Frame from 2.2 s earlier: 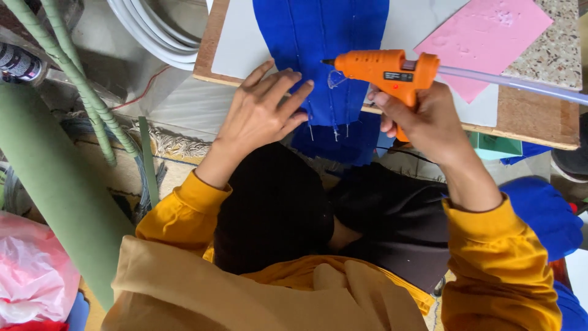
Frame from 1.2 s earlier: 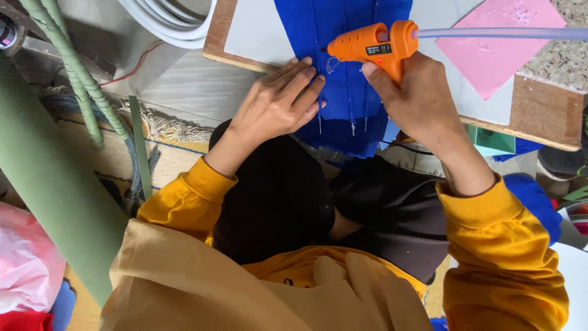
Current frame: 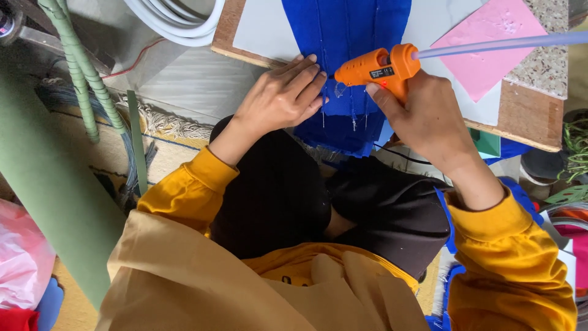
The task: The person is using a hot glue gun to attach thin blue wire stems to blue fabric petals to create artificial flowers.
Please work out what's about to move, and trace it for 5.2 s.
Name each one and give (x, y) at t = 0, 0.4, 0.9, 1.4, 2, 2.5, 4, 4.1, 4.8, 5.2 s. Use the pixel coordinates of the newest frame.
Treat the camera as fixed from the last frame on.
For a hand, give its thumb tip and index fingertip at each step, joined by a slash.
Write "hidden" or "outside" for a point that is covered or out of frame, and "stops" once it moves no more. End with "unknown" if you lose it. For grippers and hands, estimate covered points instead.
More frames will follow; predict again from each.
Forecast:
orange hot glue gun: (385, 71) (386, 85) (388, 90) (395, 101) (391, 116) (379, 104) (359, 106) (358, 109) (351, 117) (346, 116)
left hand: (320, 91)/(320, 73) (319, 87)/(317, 74) (342, 126)/(322, 109) (339, 127)/(319, 115) (340, 126)/(319, 112) (339, 123)/(316, 114) (334, 121)/(312, 113) stops
right hand: (375, 92)/(392, 93) (376, 102)/(394, 101) (377, 108)/(394, 105) (382, 117)/(399, 122) (385, 129)/(401, 122) (381, 114)/(397, 100) (374, 117)/(395, 112) (373, 119)/(394, 114) (376, 127)/(403, 131) (376, 125)/(400, 125)

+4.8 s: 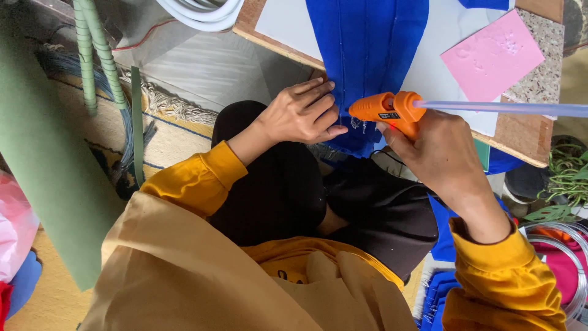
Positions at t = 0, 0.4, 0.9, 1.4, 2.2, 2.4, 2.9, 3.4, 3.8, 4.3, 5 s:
orange hot glue gun: (392, 110) (389, 108) (387, 105) (392, 99) (585, 72) (577, 81) (562, 87) stops
blue fabric petal with wire ribs: (367, 29) (367, 29) (370, 26) (370, 21) (372, 24) (372, 21) (373, 23) (386, 24) (387, 28) (400, 38) (406, 51)
left hand: (347, 121)/(325, 111) (346, 122)/(324, 111) (348, 121)/(324, 110) (346, 116)/(326, 110) (348, 115)/(325, 110) (350, 114)/(331, 109) (356, 112)/(334, 105) (372, 119)/(347, 96) (376, 126)/(351, 90) (357, 49)/(366, 32) (385, 61)/(374, 13)
right hand: (390, 130)/(416, 136) (390, 127)/(414, 130) (388, 123)/(413, 126) (390, 118)/(416, 120) outside/(551, 89) (549, 90)/(550, 87) (538, 123)/(556, 120) (378, 118)/(371, 120) (377, 120)/(378, 123) (410, 127)/(410, 126) (426, 123)/(421, 107)

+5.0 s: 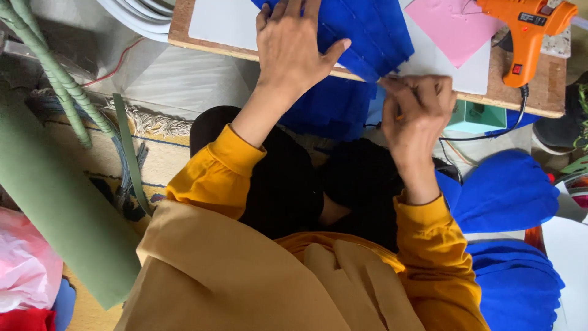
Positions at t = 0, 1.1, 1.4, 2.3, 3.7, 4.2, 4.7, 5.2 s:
blue fabric petal with wire ribs: (354, 23) (353, 19) (335, 15) (331, 1) outside outside outside outside
left hand: (340, 38)/outside (355, 40)/outside (300, 36)/(307, 13) (321, 61)/(335, 31) (318, 66)/(323, 44) (330, 72)/(333, 51) (355, 91)/(374, 72) (364, 116)/(382, 94)
right hand: (391, 94)/(381, 79) (379, 85)/(374, 61) (413, 87)/(410, 52) (355, 68)/(354, 48) (432, 44)/(449, 37) (430, 96)/(413, 103) (405, 77)/(382, 69) (424, 77)/(441, 92)

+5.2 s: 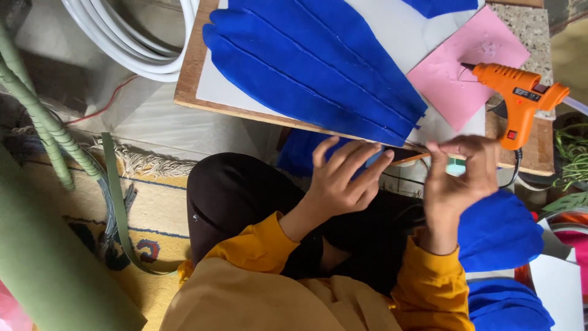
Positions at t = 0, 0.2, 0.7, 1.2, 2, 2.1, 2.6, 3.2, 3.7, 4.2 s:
blue fabric petal with wire ribs: (308, 66) (308, 66) (323, 92) (451, 197) (567, 269) (557, 260) (548, 264) stops
plain blue scalloped fabric petal: hidden hidden hidden hidden hidden hidden hidden (498, 64) outside hidden
left hand: (371, 169)/(389, 151) (339, 162)/(357, 149) (343, 216)/(359, 213) (324, 185)/(387, 192) (393, 227)/(401, 211) (386, 224)/(395, 208) (402, 226)/(408, 210) (366, 174)/(394, 143) (242, 99)/(251, 69) (223, 99)/(229, 73)
right hand: (427, 136)/(444, 150) (437, 164)/(439, 146) (392, 151)/(378, 130) (448, 268)/(438, 275) (500, 284)/(498, 279) (491, 273)/(489, 268) (485, 277)/(499, 286) (450, 296)/(458, 278) (395, 36)/outside unknown

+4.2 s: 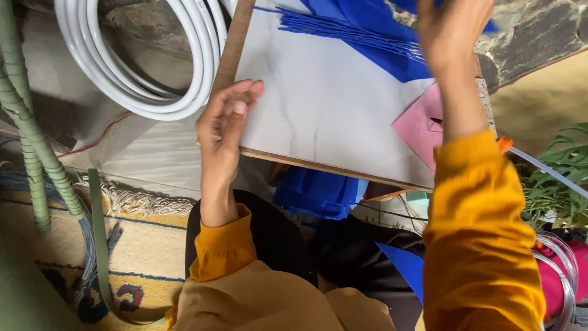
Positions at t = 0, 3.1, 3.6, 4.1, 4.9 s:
plain blue scalloped fabric petal: hidden (289, 73) (309, 99) stops
left hand: (244, 105)/(248, 82) (338, 141)/(323, 116) (339, 144)/(325, 119) (338, 143)/(331, 121) (339, 138)/(336, 123)

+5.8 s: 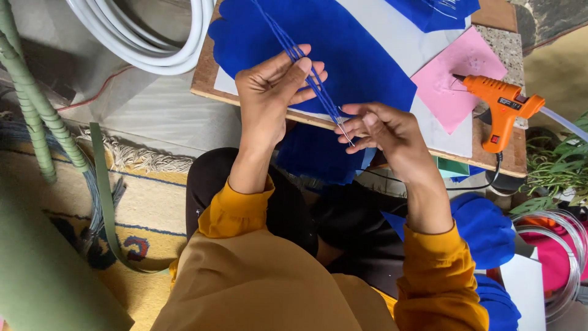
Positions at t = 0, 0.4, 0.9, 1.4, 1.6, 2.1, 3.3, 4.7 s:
small bunch of thin blue wire stems: (296, 53) (308, 57) (306, 61) (306, 31) (340, 56) (303, 14) (350, 47) hidden
single thin blue wire stem: hidden hidden hidden hidden hidden hidden (395, 125) (428, 144)
left hand: (305, 66)/(304, 46) (314, 69)/(311, 49) (317, 73)/(317, 53) (328, 68)/(329, 47) (329, 67)/(326, 38) (330, 77)/(321, 58) (367, 189)/(368, 178) (360, 220)/(361, 215)
right hand: (365, 115)/(346, 108) (341, 131)/(337, 127) (339, 140)/(335, 132) (339, 137)/(337, 129) (361, 115)/(356, 114) (364, 70)/(363, 68) (383, 164)/(380, 152) (419, 160)/(430, 153)

